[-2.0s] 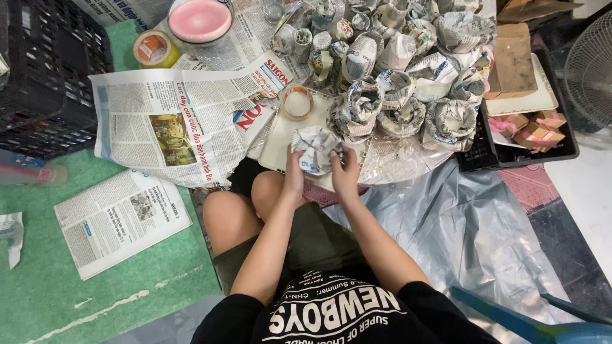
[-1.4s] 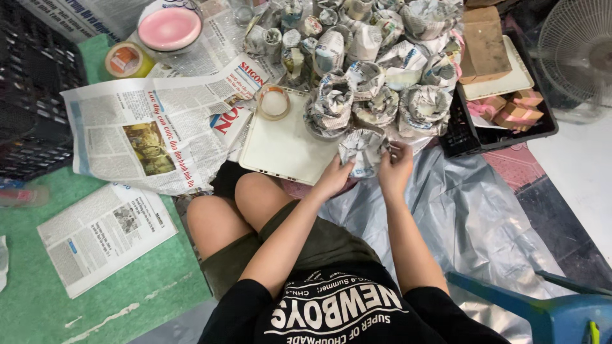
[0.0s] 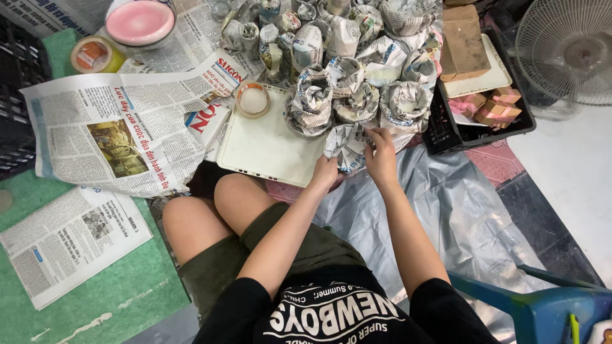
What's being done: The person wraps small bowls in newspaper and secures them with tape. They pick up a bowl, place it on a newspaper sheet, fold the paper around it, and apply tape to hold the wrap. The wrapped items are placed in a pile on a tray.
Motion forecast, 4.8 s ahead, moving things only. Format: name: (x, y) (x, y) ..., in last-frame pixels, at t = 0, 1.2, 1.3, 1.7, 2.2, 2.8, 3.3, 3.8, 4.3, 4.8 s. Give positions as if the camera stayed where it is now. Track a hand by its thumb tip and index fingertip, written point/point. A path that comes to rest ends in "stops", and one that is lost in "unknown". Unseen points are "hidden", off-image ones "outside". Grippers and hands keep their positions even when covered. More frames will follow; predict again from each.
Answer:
newspaper-wrapped bowl: (348, 147) (337, 156) stops
large torn newspaper sheet: (117, 132) (117, 132) (117, 132) (115, 143) (114, 150) (121, 112) (174, 74) (34, 122) (156, 123) (216, 162)
left hand: (335, 158)/(339, 157) (293, 151)/(290, 139) (267, 150)/(260, 137) (192, 147)/(158, 119) (185, 141)/(166, 121) (103, 145)/(57, 129) (138, 119)/(182, 123) outside (252, 161)/(254, 154) (218, 166)/(225, 180)
right hand: (367, 145)/(366, 129) (335, 150)/(336, 137) (305, 160)/(305, 145) (237, 147)/(233, 133) (221, 122)/(220, 113) (177, 57)/(170, 29) outside (228, 49)/(229, 25) (280, 90)/(248, 85) (291, 151)/(291, 140)

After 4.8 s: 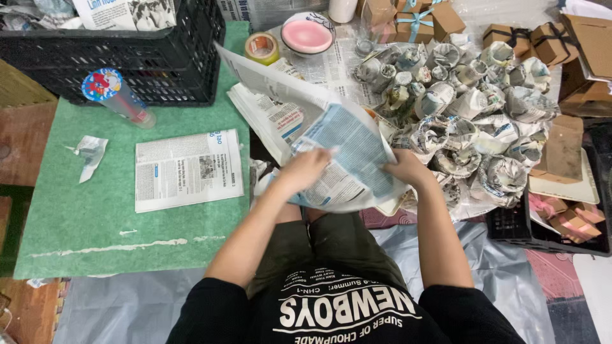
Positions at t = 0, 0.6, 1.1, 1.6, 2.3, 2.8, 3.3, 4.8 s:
large torn newspaper sheet: (330, 148) (332, 154) (281, 131) (279, 133) (282, 130) (283, 129) (281, 128) (284, 134)
small pink bowl: (307, 36) (307, 36) (307, 36) (307, 36) (325, 21) (323, 19) (323, 20) (365, 65)
left hand: (333, 151)/(325, 166) (313, 124)/(311, 113) (277, 100)/(264, 74) (318, 128)/(303, 107) (321, 128)/(308, 108) (321, 128)/(307, 108) (320, 127)/(307, 108) (324, 127)/(318, 113)
right hand: (383, 168)/(384, 159) (405, 145)/(401, 150) (347, 134)/(342, 143) (344, 113)/(353, 98) (324, 52)/(323, 39) (322, 46)/(323, 39) (327, 42)/(325, 35) (392, 85)/(387, 74)

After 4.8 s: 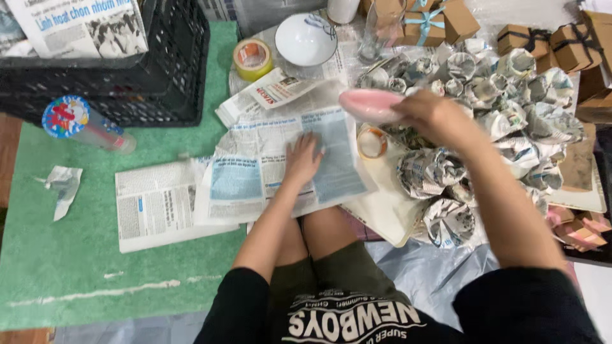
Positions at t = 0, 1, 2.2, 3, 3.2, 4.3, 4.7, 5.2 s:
large torn newspaper sheet: (279, 162) (274, 169) (286, 159) (285, 161) (297, 151) (308, 143) (311, 146) (303, 140)
small pink bowl: (372, 105) (306, 147) (291, 165) (289, 168) hidden hidden hidden hidden
left hand: (322, 151)/(315, 135) (287, 151)/(277, 141) (271, 165)/(262, 157) (228, 183)/(224, 188) (270, 134)/(274, 132) (319, 191)/(311, 155) (318, 195)/(316, 161) (319, 187)/(314, 155)
right hand: (401, 121)/(395, 109) (351, 186)/(358, 184) (322, 191)/(312, 166) (309, 190)/(310, 166) (312, 198)/(311, 167) (330, 161)/(338, 152) (344, 172)/(343, 167) (334, 185)/(335, 163)

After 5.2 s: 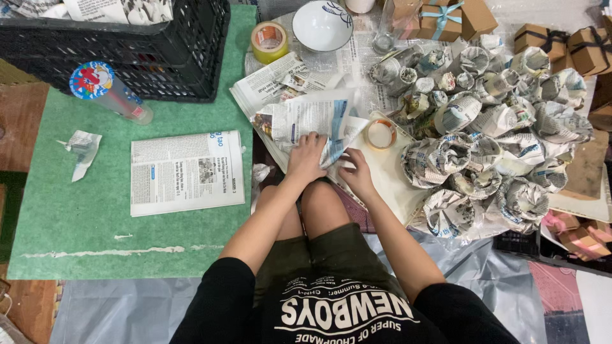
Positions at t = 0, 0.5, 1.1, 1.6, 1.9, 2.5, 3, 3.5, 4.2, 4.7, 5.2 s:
large torn newspaper sheet: (314, 124) (319, 122) (315, 115) (317, 130) (313, 139) (314, 140) (321, 150) (325, 130) (319, 134) (319, 141) (322, 143)
left hand: (325, 171)/(323, 138) (317, 156)/(315, 143) (280, 125)/(264, 123) (299, 120)/(294, 107) (316, 136)/(316, 117) (316, 136)/(323, 121) (310, 189)/(318, 156) (321, 150)/(294, 116) (320, 147)/(284, 110) (307, 143)/(319, 127) (322, 149)/(313, 143)
right hand: (340, 170)/(342, 150) (327, 158)/(345, 126) (337, 138)/(350, 113) (335, 151)/(346, 124) (335, 153)/(336, 132) (330, 174)/(319, 152) (333, 178)/(323, 161) (331, 153)/(354, 128) (339, 136)/(337, 133) (340, 170)/(329, 155) (340, 148)/(364, 135)

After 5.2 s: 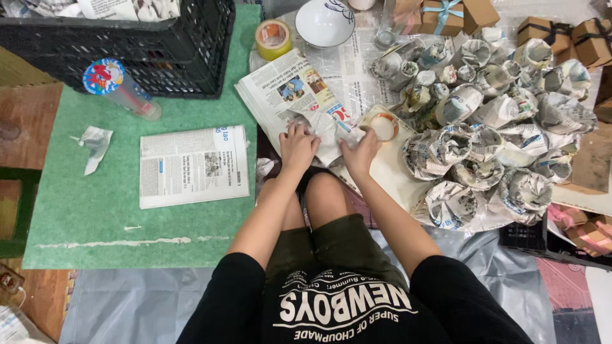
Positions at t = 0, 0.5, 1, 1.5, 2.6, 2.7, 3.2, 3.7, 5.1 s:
large torn newspaper sheet: (323, 136) (323, 134) (339, 118) (358, 136) (369, 159) (370, 160) (369, 163) stops
left hand: (323, 141)/(314, 136) (321, 145)/(292, 125) (338, 145)/(299, 92) (348, 149)/(357, 126) (364, 155)/(364, 144) (364, 156)/(364, 146) (361, 157)/(357, 142) (363, 166)/(366, 150) (361, 174)/(362, 156)
right hand: (341, 140)/(365, 128) (341, 143)/(347, 139) (363, 133)/(365, 119) (372, 144)/(382, 126) (356, 185)/(375, 163) (355, 187)/(370, 162) (366, 181)/(374, 161) (350, 189)/(366, 168) (395, 138)/(407, 125)

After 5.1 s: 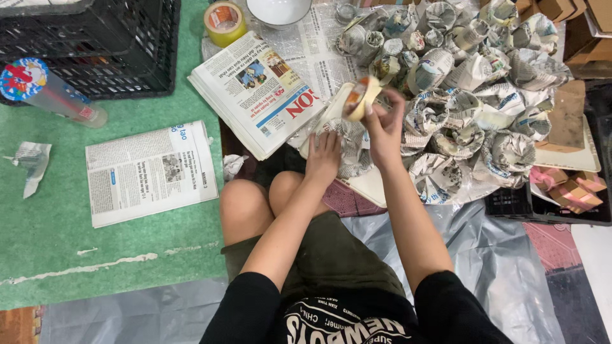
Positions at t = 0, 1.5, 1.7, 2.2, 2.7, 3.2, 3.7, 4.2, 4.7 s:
large torn newspaper sheet: (344, 145) (349, 169) (349, 169) (349, 169) (349, 169) (349, 169) (349, 169) (349, 169) (357, 150)
masking tape roll with orange core: (361, 98) (362, 176) (357, 172) (345, 186) (326, 178) (302, 180) (306, 192) (247, 111) (258, 119)
strip of masking tape: hidden hidden hidden (392, 187) (382, 185) (349, 178) (342, 201) (414, 176) (379, 163)
left hand: (340, 156)/(338, 137) (378, 197)/(366, 179) (373, 193)/(365, 184) (373, 194)/(376, 177) (359, 189)/(357, 181) (336, 201)/(333, 197) (332, 192)/(341, 170) (267, 109)/(262, 100) (345, 131)/(348, 117)
right hand: (369, 109)/(380, 93) (378, 160)/(380, 155) (381, 164)/(386, 161) (419, 185)/(428, 181) (417, 186)/(439, 169) (353, 203)/(340, 172) (347, 208)/(346, 201) (420, 184)/(421, 175) (366, 182)/(381, 161)

